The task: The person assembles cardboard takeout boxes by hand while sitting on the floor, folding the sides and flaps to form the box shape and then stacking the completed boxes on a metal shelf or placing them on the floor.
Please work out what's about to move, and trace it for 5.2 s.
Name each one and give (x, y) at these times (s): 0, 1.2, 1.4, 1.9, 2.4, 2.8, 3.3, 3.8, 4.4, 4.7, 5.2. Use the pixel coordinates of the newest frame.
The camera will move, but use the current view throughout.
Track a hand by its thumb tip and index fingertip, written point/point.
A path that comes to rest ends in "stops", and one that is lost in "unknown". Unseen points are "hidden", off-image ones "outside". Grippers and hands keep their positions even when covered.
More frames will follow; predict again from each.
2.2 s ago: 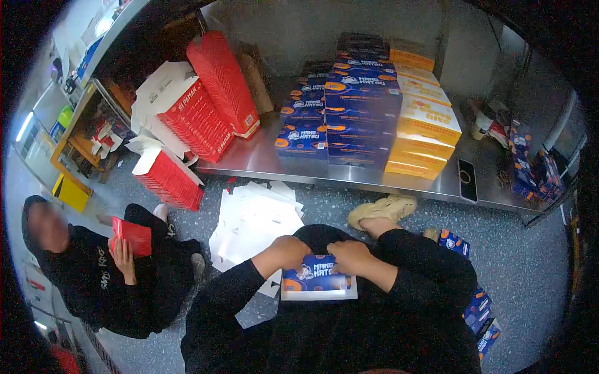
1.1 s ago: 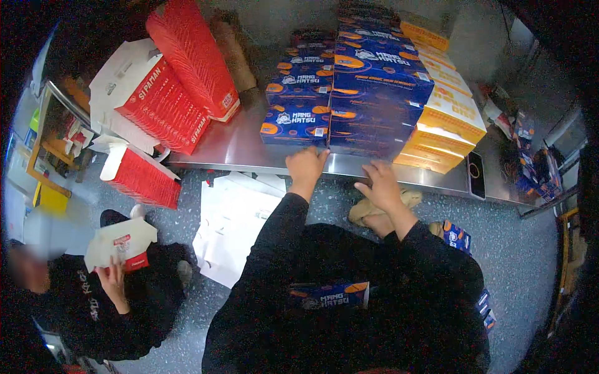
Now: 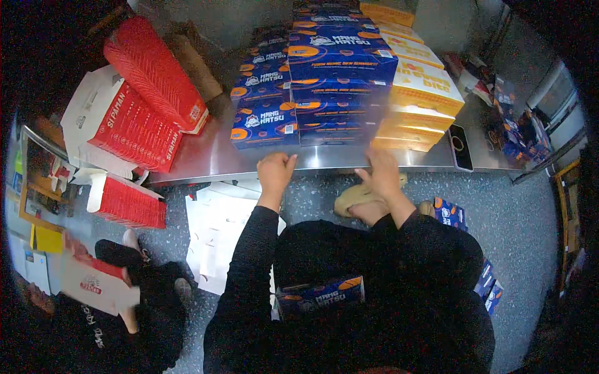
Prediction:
blue Mang Katsu takeout box: (322, 297) (322, 297) (330, 298) (339, 289) (339, 276) (338, 287) (338, 279) (340, 264) (332, 248) (318, 243) (307, 244)
left hand: (295, 158)/(285, 164) (299, 292)/(300, 259) (316, 318)/(327, 294) (337, 303)/(343, 268) (338, 303)/(339, 272) (344, 305)/(339, 271) (312, 278)/(320, 259) (324, 257)/(293, 219) (288, 264)/(254, 218) (267, 260)/(263, 217) (258, 254)/(265, 224)
right hand: (358, 171)/(367, 152) (359, 280)/(354, 248) (345, 295)/(344, 267) (361, 274)/(367, 247) (345, 273)/(354, 249) (355, 263)/(358, 257) (359, 246)/(354, 239) (374, 241)/(365, 236) (359, 239)/(375, 192) (374, 222)/(357, 198) (360, 225)/(345, 203)

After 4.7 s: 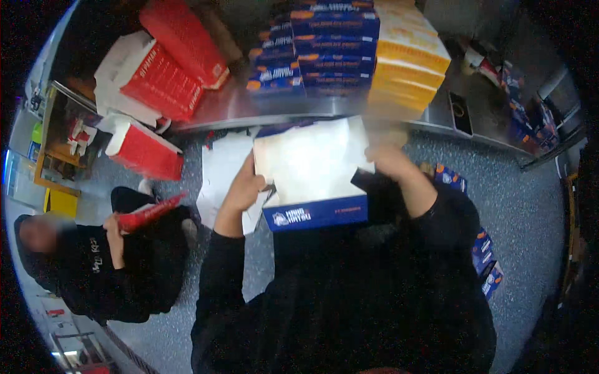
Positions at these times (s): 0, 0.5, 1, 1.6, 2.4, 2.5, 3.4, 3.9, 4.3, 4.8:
blue Mang Katsu takeout box: (314, 175) (305, 177) (307, 188) (320, 175) (514, 280) (514, 286) (497, 231) stops
blue Mang Katsu takeout box: (491, 279) (491, 279) (491, 279) (491, 279) (491, 279) (491, 279) (487, 283) (421, 168) (348, 164) (330, 169)
left hand: (265, 182)/(267, 147) (260, 182)/(268, 154) (279, 197)/(270, 171) (289, 177)/(278, 155) (305, 169)/(299, 155) (304, 169)/(298, 155) (303, 169)/(295, 154) (350, 159)/(341, 128) (320, 175)/(306, 140) (298, 172)/(285, 149)
right hand: (364, 156)/(352, 137) (354, 163)/(340, 141) (336, 186)/(335, 162) (360, 155)/(350, 153) (506, 300)/(504, 296) (505, 307)/(503, 304) (476, 284)/(477, 290) (436, 209)/(431, 206) (379, 174)/(390, 150) (361, 154)/(361, 151)

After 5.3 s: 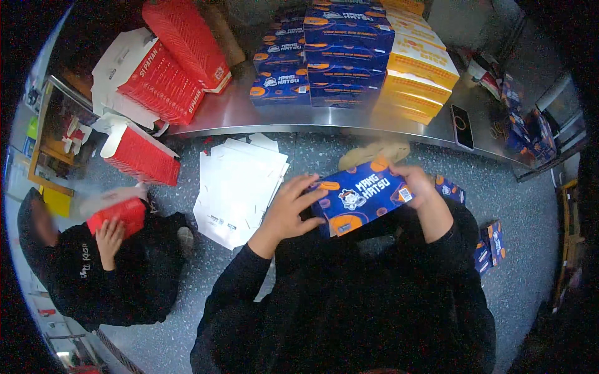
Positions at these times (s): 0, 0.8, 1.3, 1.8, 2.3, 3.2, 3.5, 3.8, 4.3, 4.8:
blue Mang Katsu takeout box: (362, 196) (337, 206) (332, 225) (337, 199) (335, 204) (344, 250) (355, 250) (352, 261) (349, 251) (404, 222)
left hand: (320, 219)/(322, 193) (320, 188)/(306, 161) (319, 196)/(296, 150) (304, 194)/(264, 143) (279, 192)/(286, 150) (288, 264)/(299, 222) (299, 269)/(306, 227) (297, 279)/(305, 237) (312, 272)/(316, 223) (368, 228)/(379, 216)
right hand: (389, 167)/(382, 170) (376, 205)/(376, 196) (359, 234)/(363, 224) (363, 198)/(385, 174) (393, 195)/(393, 165) (382, 258)/(379, 241) (393, 254)/(390, 239) (387, 279)/(388, 259) (379, 263)/(385, 240) (442, 230)/(431, 219)

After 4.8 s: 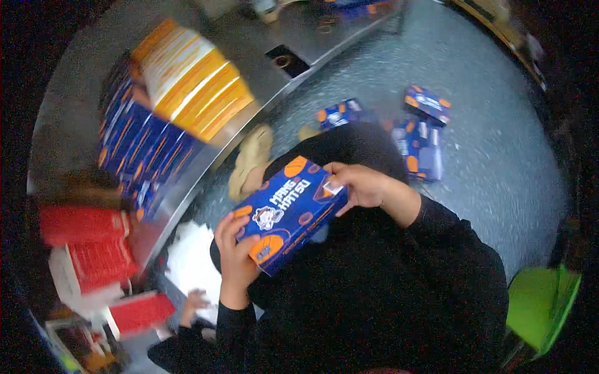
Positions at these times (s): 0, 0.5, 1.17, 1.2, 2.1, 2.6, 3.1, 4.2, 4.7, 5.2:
blue Mang Katsu takeout box: (287, 211) (446, 93) (435, 104) stops
blue Mang Katsu takeout box: (338, 115) (338, 115) (338, 115) (338, 115) (394, 80) (226, 189) (234, 224) (243, 227) (239, 209) (225, 210)
left hand: (268, 242)/(253, 236) (291, 220)/(282, 200) (291, 221)/(284, 206) (291, 221)/(284, 206) (295, 212)/(284, 195) (238, 200)/(243, 185) (244, 229)/(247, 216) (243, 218)/(223, 218) (243, 221)/(216, 213) (224, 228)/(195, 211)
right hand: (331, 179)/(320, 175) (468, 108)/(466, 106) (368, 129)/(374, 121) (368, 130)/(375, 121) (420, 101)/(423, 98) (273, 223)/(257, 192) (256, 185)/(235, 155) (231, 213)/(213, 209) (221, 219)/(203, 217) (217, 207)/(195, 212)

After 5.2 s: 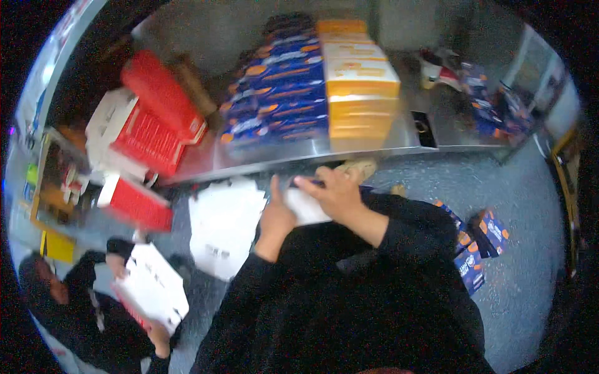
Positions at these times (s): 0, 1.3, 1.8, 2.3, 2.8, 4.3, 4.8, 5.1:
blue Mang Katsu takeout box: (311, 199) (278, 223) (271, 236) (280, 245) (283, 248) (296, 235) (304, 236) (308, 230)
left hand: (286, 212)/(274, 181) (246, 237)/(236, 216) (243, 240)/(236, 217) (247, 251)/(243, 226) (270, 247)/(277, 223) (280, 240)/(271, 222) (289, 253)/(279, 229) (295, 250)/(282, 227)
right hand: (313, 192)/(295, 182) (304, 215)/(300, 196) (301, 232)/(288, 227) (305, 244)/(300, 238) (303, 248)/(298, 226) (311, 221)/(311, 204) (324, 209)/(318, 199) (328, 214)/(322, 205)

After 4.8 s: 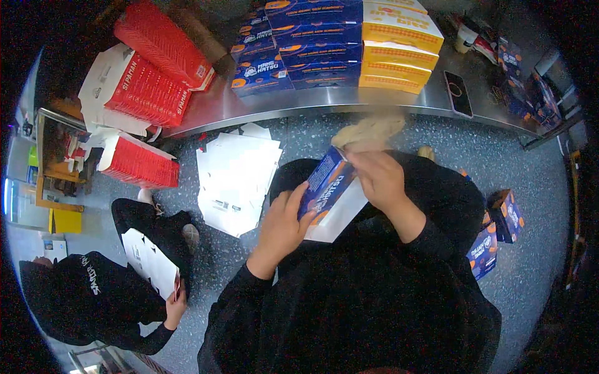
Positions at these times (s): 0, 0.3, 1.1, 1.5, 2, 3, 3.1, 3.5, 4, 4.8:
blue Mang Katsu takeout box: (330, 194) (337, 189) (334, 183) (348, 192) (331, 193) (323, 187) (320, 188) (321, 195) (320, 227) (330, 167)
left hand: (313, 212)/(304, 184) (319, 210)/(307, 183) (316, 209)/(298, 178) (331, 223)/(319, 186) (286, 166)/(275, 152) (267, 174)/(260, 139) (267, 179)/(259, 143) (264, 197)/(269, 158) (282, 236)/(283, 209) (273, 182)/(258, 161)
right hand: (358, 166)/(353, 154) (365, 174)/(361, 164) (356, 183)/(366, 166) (368, 165)/(365, 163) (364, 155)/(365, 139) (384, 161)/(363, 142) (382, 166)/(362, 145) (383, 182)/(361, 151) (361, 235)/(354, 202) (369, 183)/(365, 168)

